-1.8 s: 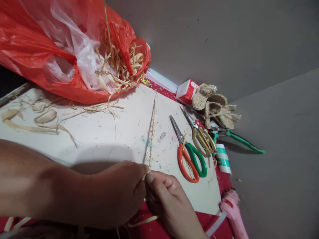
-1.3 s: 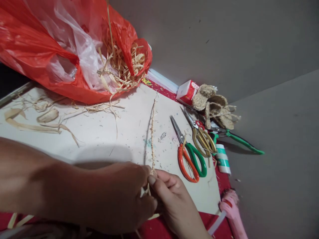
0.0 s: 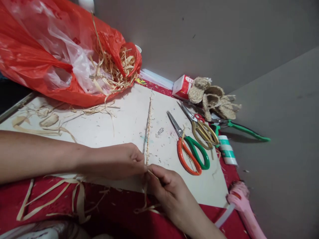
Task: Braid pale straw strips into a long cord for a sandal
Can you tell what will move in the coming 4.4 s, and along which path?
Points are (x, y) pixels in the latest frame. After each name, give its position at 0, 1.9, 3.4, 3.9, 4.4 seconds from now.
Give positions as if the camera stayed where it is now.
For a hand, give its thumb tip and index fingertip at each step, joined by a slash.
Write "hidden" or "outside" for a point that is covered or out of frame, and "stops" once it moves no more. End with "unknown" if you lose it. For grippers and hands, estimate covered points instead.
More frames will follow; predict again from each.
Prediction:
left hand: (146, 172)/(138, 180) (153, 175)/(142, 182) (142, 174)/(139, 191) (139, 180)/(137, 185) (139, 162)/(142, 161)
right hand: (145, 172)/(149, 190) (194, 190)/(189, 180) (143, 167)/(144, 187) (139, 168)/(140, 192) (143, 171)/(144, 188)

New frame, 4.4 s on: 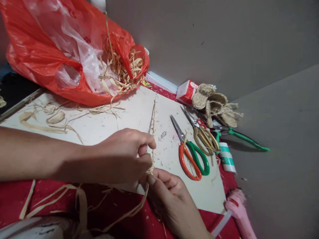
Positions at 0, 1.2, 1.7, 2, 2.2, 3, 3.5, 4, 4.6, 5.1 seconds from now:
braided pale straw cord: (153, 153) (151, 152) (151, 152) (150, 153) (152, 153) (153, 152) (152, 152) (154, 149) (150, 112) (145, 108)
left hand: (145, 165)/(147, 164) (148, 176)/(142, 186) (149, 175)/(142, 187) (146, 177)/(136, 183) (148, 176)/(137, 184) (150, 182)/(143, 191) (149, 178)/(144, 188) (148, 182)/(143, 191) (142, 128)/(137, 133) (147, 119)/(140, 126)
right hand: (148, 174)/(148, 191) (148, 178)/(150, 193) (151, 183)/(146, 188) (156, 182)/(159, 199) (155, 186)/(156, 202) (140, 199)/(139, 211) (156, 165)/(152, 174) (154, 153)/(156, 166) (173, 80)/(177, 93) (160, 78)/(156, 78)

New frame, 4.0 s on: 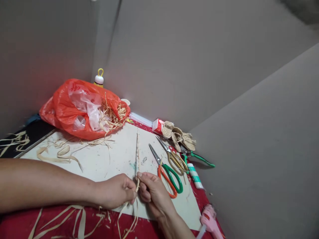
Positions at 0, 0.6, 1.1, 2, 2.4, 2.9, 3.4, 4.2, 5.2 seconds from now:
braided pale straw cord: (138, 169) (135, 143) (131, 140) (136, 133) (152, 141) (156, 147) (148, 151) (148, 155) (151, 157)
left hand: (135, 196)/(133, 204) (130, 155)/(127, 159) (133, 148)/(129, 153) (133, 141)/(134, 145) (133, 143)/(132, 147) (133, 153)/(128, 158) (135, 160)/(135, 165) (129, 176)/(129, 179) (131, 167)/(127, 169)
right hand: (138, 172)/(141, 184) (145, 125)/(150, 131) (140, 120)/(138, 119) (149, 145)/(145, 145) (172, 138)/(168, 140) (179, 137)/(175, 142) (158, 144)/(154, 146) (156, 147)/(154, 148) (169, 141)/(160, 144)

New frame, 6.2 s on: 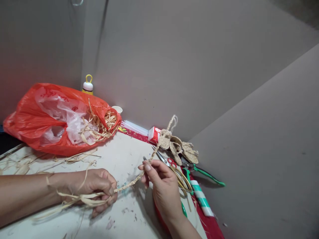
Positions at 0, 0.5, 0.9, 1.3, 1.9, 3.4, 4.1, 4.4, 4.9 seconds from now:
braided pale straw cord: (138, 178) (126, 181) (121, 193) (121, 187) (120, 183) (122, 188) (127, 196) (130, 163) (125, 161)
left hand: (109, 196)/(103, 200) (114, 181)/(109, 189) (112, 199)/(109, 204) (117, 195)/(116, 209) (112, 200)/(104, 203) (113, 199)/(116, 204) (115, 193)/(112, 203) (114, 172)/(115, 180) (115, 178)/(119, 184)
right hand: (146, 164)/(144, 165) (137, 183)/(134, 186) (130, 198)/(131, 202) (127, 186)/(123, 183) (125, 190)/(122, 190) (121, 193)/(125, 186) (129, 200)/(131, 193) (156, 161)/(156, 163) (164, 162)/(163, 149)

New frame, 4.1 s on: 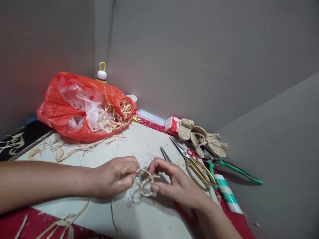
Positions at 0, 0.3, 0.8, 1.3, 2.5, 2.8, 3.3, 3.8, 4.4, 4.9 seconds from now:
braided pale straw cord: (147, 181) (148, 151) (143, 148) (147, 133) (151, 168) (151, 173) (148, 194) (139, 187) (143, 173) (139, 174)
left hand: (134, 177)/(132, 185) (132, 158)/(134, 166) (135, 163)/(138, 169) (136, 155)/(135, 166) (135, 182)/(131, 186) (134, 179)/(128, 182) (136, 186)/(128, 188) (133, 184)/(131, 189) (135, 181)/(135, 183) (136, 186)/(137, 188)
right hand: (149, 185)/(150, 179) (177, 151)/(176, 152) (188, 152)/(188, 137) (176, 147)/(178, 135) (157, 160)/(158, 150) (168, 173)/(167, 170) (167, 221)/(157, 210) (150, 189)/(153, 195) (147, 166)/(149, 176) (142, 178)/(138, 165)

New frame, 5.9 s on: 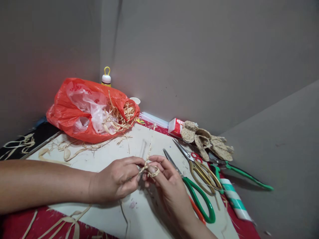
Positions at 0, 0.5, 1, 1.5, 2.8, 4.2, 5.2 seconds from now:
braided pale straw cord: (150, 169) (153, 169) (151, 165) (149, 159) (148, 159) (146, 159) (151, 159)
left hand: (138, 177)/(144, 185) (139, 178)/(143, 186) (144, 177)/(143, 186) (148, 167)/(147, 172) (150, 163)/(148, 172) (142, 160)/(142, 166) (153, 162)/(147, 170)
right hand: (150, 166)/(150, 161) (149, 165)/(150, 169) (148, 163)/(156, 170) (151, 156)/(154, 160) (151, 160)/(156, 163) (152, 161)/(154, 161) (149, 159)/(149, 162)

